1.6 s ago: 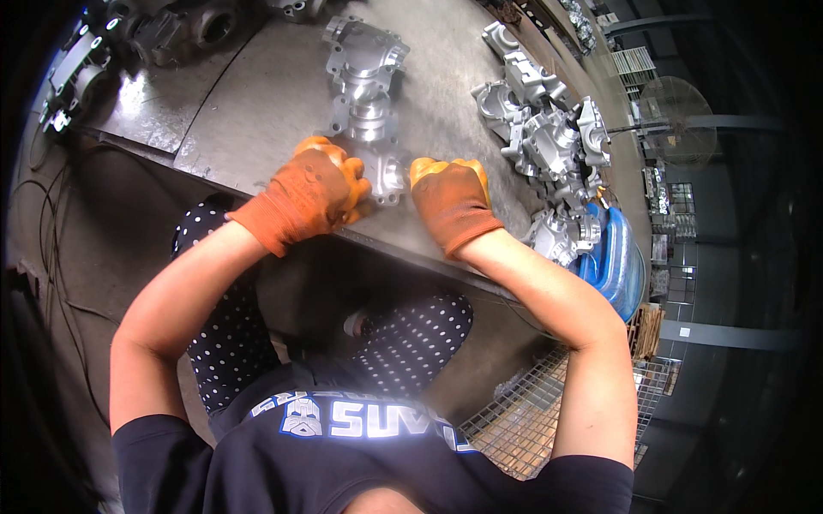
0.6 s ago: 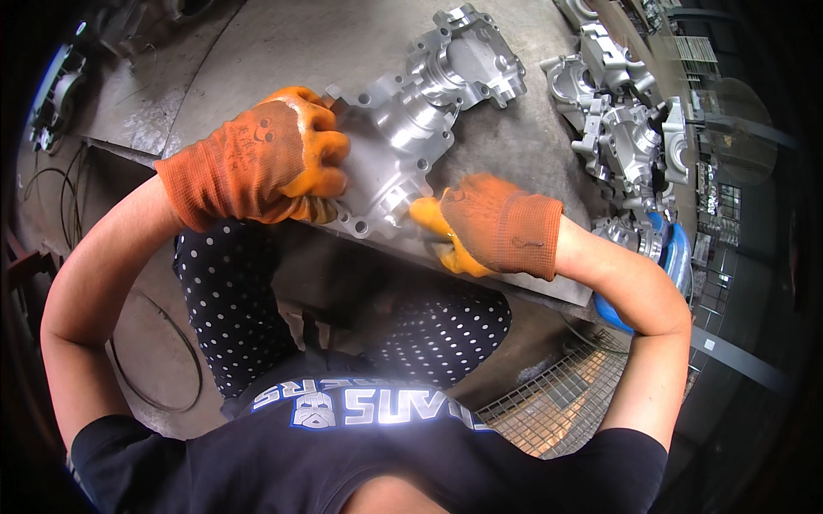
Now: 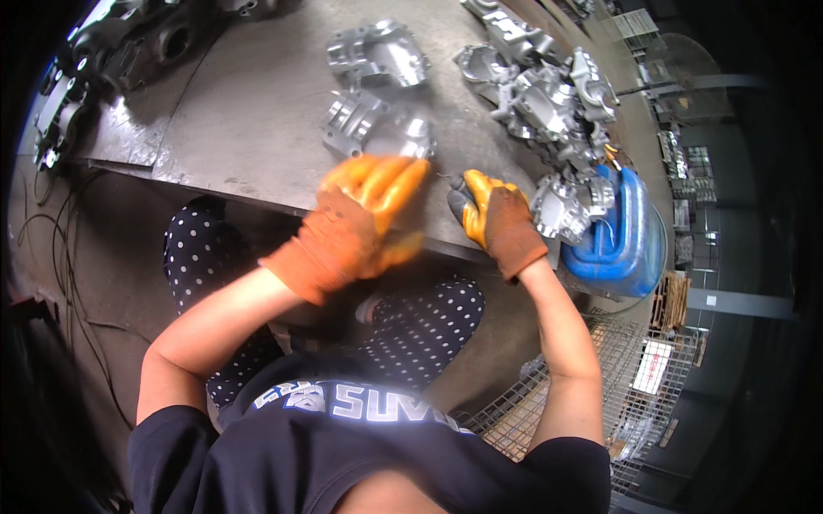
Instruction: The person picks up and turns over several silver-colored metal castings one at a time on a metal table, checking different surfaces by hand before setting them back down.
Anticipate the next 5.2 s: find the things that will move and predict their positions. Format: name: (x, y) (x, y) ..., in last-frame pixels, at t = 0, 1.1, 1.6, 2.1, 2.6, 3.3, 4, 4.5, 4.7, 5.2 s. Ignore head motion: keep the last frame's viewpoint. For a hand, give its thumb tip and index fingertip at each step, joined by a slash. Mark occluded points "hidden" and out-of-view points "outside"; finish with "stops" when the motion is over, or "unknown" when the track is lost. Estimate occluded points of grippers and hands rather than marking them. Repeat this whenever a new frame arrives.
silver metal housing casting: (377, 132) (427, 164) (433, 161) (432, 159) (431, 156) (397, 169) (403, 137) (420, 129) (397, 100) (374, 99)
silver metal housing casting: (377, 55) (377, 55) (377, 55) (377, 55) (377, 55) (377, 55) (377, 55) (331, 138) (335, 187) (381, 191)
small dark handheld deburring tool: (460, 202) (471, 212) (470, 197) (465, 196) (459, 202) (453, 199) (445, 197) (427, 197) (441, 150) (434, 138)
left hand: (406, 228)/(417, 162) (423, 228)/(438, 167) (438, 219)/(425, 188) (440, 214)/(425, 188) (439, 218)/(423, 188) (370, 220)/(383, 184) (398, 201)/(405, 157) (360, 130)/(387, 101) (353, 165)/(372, 106) (394, 169)/(394, 119)
right hand: (455, 192)/(464, 181) (470, 213)/(481, 205) (465, 206)/(482, 200) (475, 203)/(483, 196) (476, 208)/(485, 198) (446, 230)/(446, 222) (438, 199)/(427, 195) (419, 195)/(421, 174) (433, 160)/(447, 141) (448, 145)/(453, 138)

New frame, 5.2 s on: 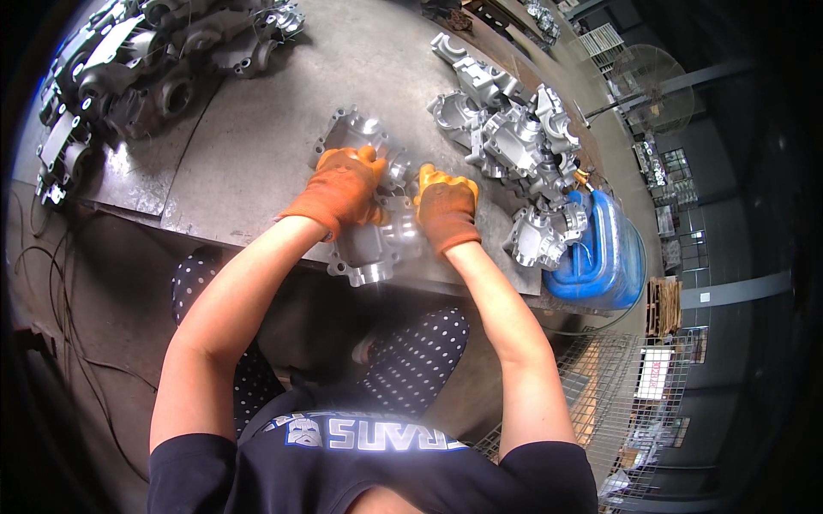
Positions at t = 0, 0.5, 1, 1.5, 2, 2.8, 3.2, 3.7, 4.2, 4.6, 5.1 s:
silver metal housing casting: (358, 152) (359, 150) (358, 149) (358, 145) (357, 152) (348, 142) (330, 175) (311, 209) (321, 205) stops
silver metal housing casting: (373, 239) (373, 239) (373, 239) (373, 239) (373, 239) (382, 219) (409, 205) (386, 211) (383, 168) stops
small dark handheld deburring tool: (413, 184) hidden hidden hidden hidden (407, 262) (433, 192) (369, 267) (373, 250) hidden hidden
left hand: (379, 215)/(376, 169) (378, 215)/(378, 171) (379, 219)/(381, 180) (359, 216)/(376, 178) (329, 204)/(367, 177) (331, 185)/(343, 130) (322, 231)/(327, 199) (306, 267)/(305, 243) (339, 263)/(326, 247) (343, 266)/(329, 247) (345, 261)/(326, 256)
right hand: (426, 189)/(430, 182) (430, 183)/(432, 174) (430, 191)/(431, 180) (419, 203)/(418, 196) (406, 219)/(406, 212) (412, 268)/(421, 249) (440, 206)/(438, 193) (359, 270)/(367, 253) (387, 244)/(393, 235) (386, 244)/(393, 239) (392, 254)/(399, 239)

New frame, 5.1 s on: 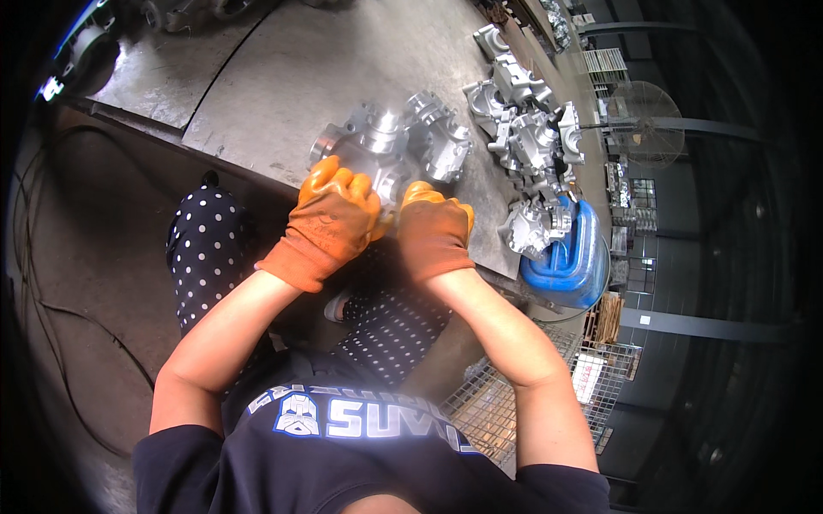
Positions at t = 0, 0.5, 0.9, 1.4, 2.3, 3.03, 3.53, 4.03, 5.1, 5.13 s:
silver metal housing casting: (366, 154) (368, 154) (363, 157) (356, 97) (357, 122) (356, 126) (353, 126) (362, 131) (353, 114) (352, 114)
silver metal housing casting: (437, 135) (437, 135) (437, 135) (453, 132) (449, 97) stops
small dark handheld deburring tool: hidden hidden hidden (456, 123) (425, 151) hidden hidden hidden (384, 184) (394, 171)
left hand: (380, 217)/(361, 209) (349, 211)/(340, 193) (339, 210)/(334, 182) (313, 118)/(336, 100) (372, 181)/(370, 153) (365, 176)/(344, 168) (370, 178)/(349, 166) (356, 180)/(340, 161) (327, 160)/(324, 135) (332, 161)/(329, 136)
right hand: (415, 219)/(423, 206) (414, 222)/(413, 214) (394, 230)/(390, 214) (446, 131)/(443, 114) (426, 158)/(435, 149) (410, 166)/(417, 154) (418, 167)/(422, 156) (415, 181)/(412, 176) (394, 195)/(376, 185) (398, 184)/(382, 177)

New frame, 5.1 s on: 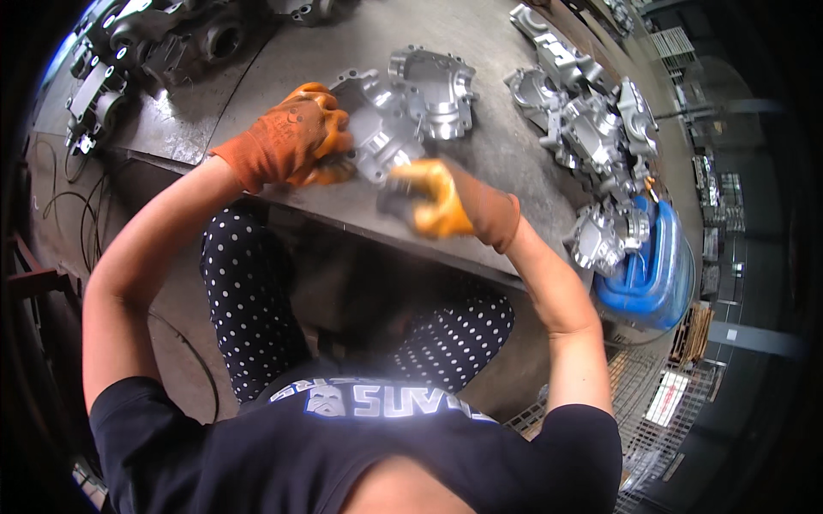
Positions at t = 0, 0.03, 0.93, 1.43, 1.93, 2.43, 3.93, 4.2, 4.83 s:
silver metal housing casting: (373, 126) (373, 126) (446, 175) (444, 175) (445, 180) (427, 187) (459, 167) (465, 162) (473, 165)
silver metal housing casting: (432, 93) (432, 93) (432, 93) (432, 93) (432, 93) (432, 93) (366, 99) (353, 124) (353, 124)
small dark handheld deburring tool: (399, 199) (409, 183) (487, 207) hidden hidden hidden (516, 185) (522, 186) hidden
left hand: (343, 178)/(336, 153) (349, 178)/(342, 153) (431, 223)/(420, 206) (433, 223)/(422, 206) (434, 224)/(423, 209) (382, 217)/(396, 199) (396, 136)/(391, 115) (450, 207)/(466, 152) (466, 210)/(459, 186)
right hand: (409, 210)/(391, 201) (414, 198)/(399, 191) (489, 215)/(501, 208) (485, 219)/(497, 210) (499, 230)/(501, 220) (475, 251)/(477, 243) (509, 206)/(523, 192) (533, 191)/(536, 188) (528, 203)/(525, 195)

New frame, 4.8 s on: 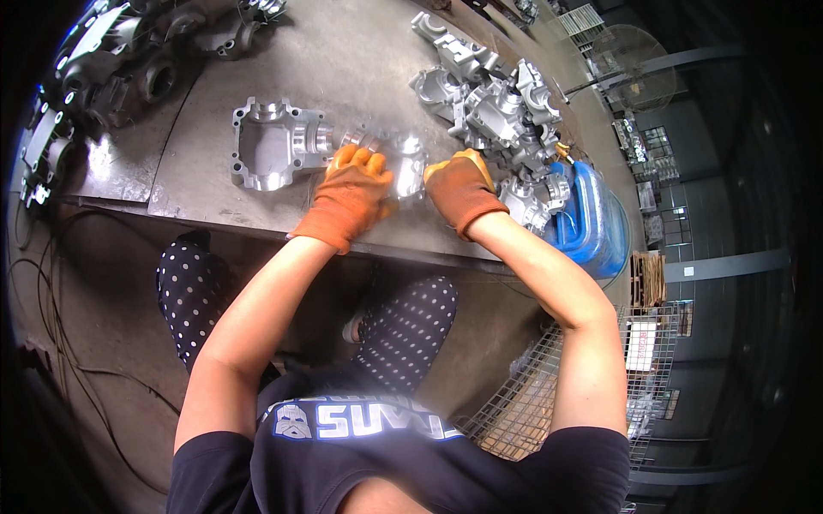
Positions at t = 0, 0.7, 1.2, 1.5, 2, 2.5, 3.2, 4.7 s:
silver metal housing casting: (388, 164) (368, 120) (370, 138) (367, 135) (369, 135) (364, 134) (344, 140) (315, 150)
silver metal housing casting: (276, 144) (285, 201) (373, 236) (373, 236) (373, 236) (373, 236) (373, 236) (389, 239)
left hand: (388, 204)/(378, 184) (343, 192)/(361, 133) (339, 179)/(359, 136) (345, 183)/(355, 141) (347, 182)/(356, 142) (341, 175)/(346, 141) (292, 171)/(328, 143) (370, 274)/(381, 261)
right hand: (443, 186)/(440, 180) (398, 150)/(413, 141) (415, 149)/(422, 140) (419, 141)/(421, 134) (417, 142)/(423, 137) (417, 149)/(418, 148) (405, 180)/(399, 173) (438, 240)/(443, 237)

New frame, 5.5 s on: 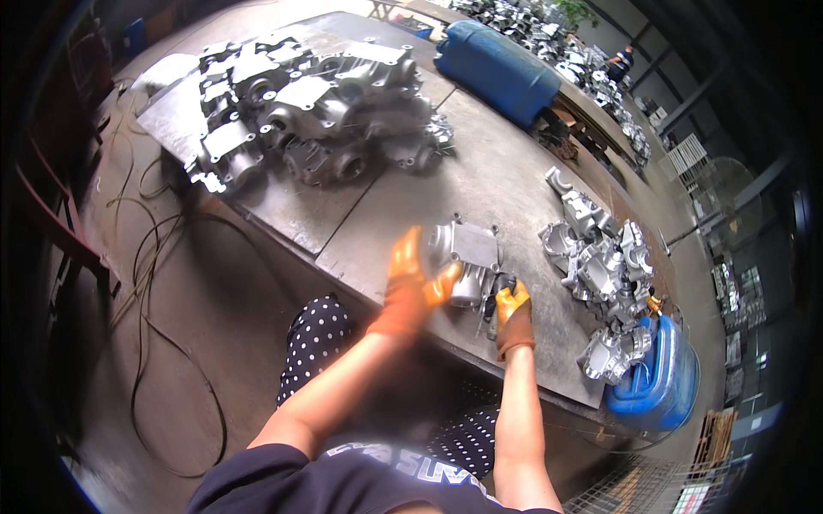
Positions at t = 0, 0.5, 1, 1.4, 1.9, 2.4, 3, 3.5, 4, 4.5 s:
silver metal housing casting: (465, 283) (489, 230) (465, 119) stops
silver metal housing casting: (463, 251) (496, 211) (466, 106) stops
small dark handheld deburring tool: (502, 290) (534, 320) (567, 338) (560, 335) (556, 329) (554, 326) (558, 323) (563, 315) (506, 293) (524, 301)
silver metal housing casting: hidden hidden (633, 246) (632, 245) (649, 186) (612, 149) (585, 237) (512, 349) (417, 243) (418, 206)
silver metal housing casting: hidden hidden hidden hidden (600, 211) (546, 231) (504, 257) (526, 294) (482, 271) (466, 261)
left hand: (458, 274)/(423, 230) (485, 267)/(516, 244) (531, 174)/(543, 153) (628, 270)/(638, 258) (661, 181)/(653, 155) (633, 105)/(634, 112) (605, 244)/(593, 237) (457, 363)/(484, 351) (371, 240)/(389, 241) (470, 300)/(472, 276)
right hand: (502, 282)/(495, 283) (526, 317)/(534, 308) (559, 330)/(567, 328) (552, 326)/(562, 321) (548, 321)/(552, 320) (552, 318)/(558, 315) (560, 319)/(563, 316) (555, 309)/(561, 299) (498, 302)/(516, 282) (521, 306)/(525, 297)

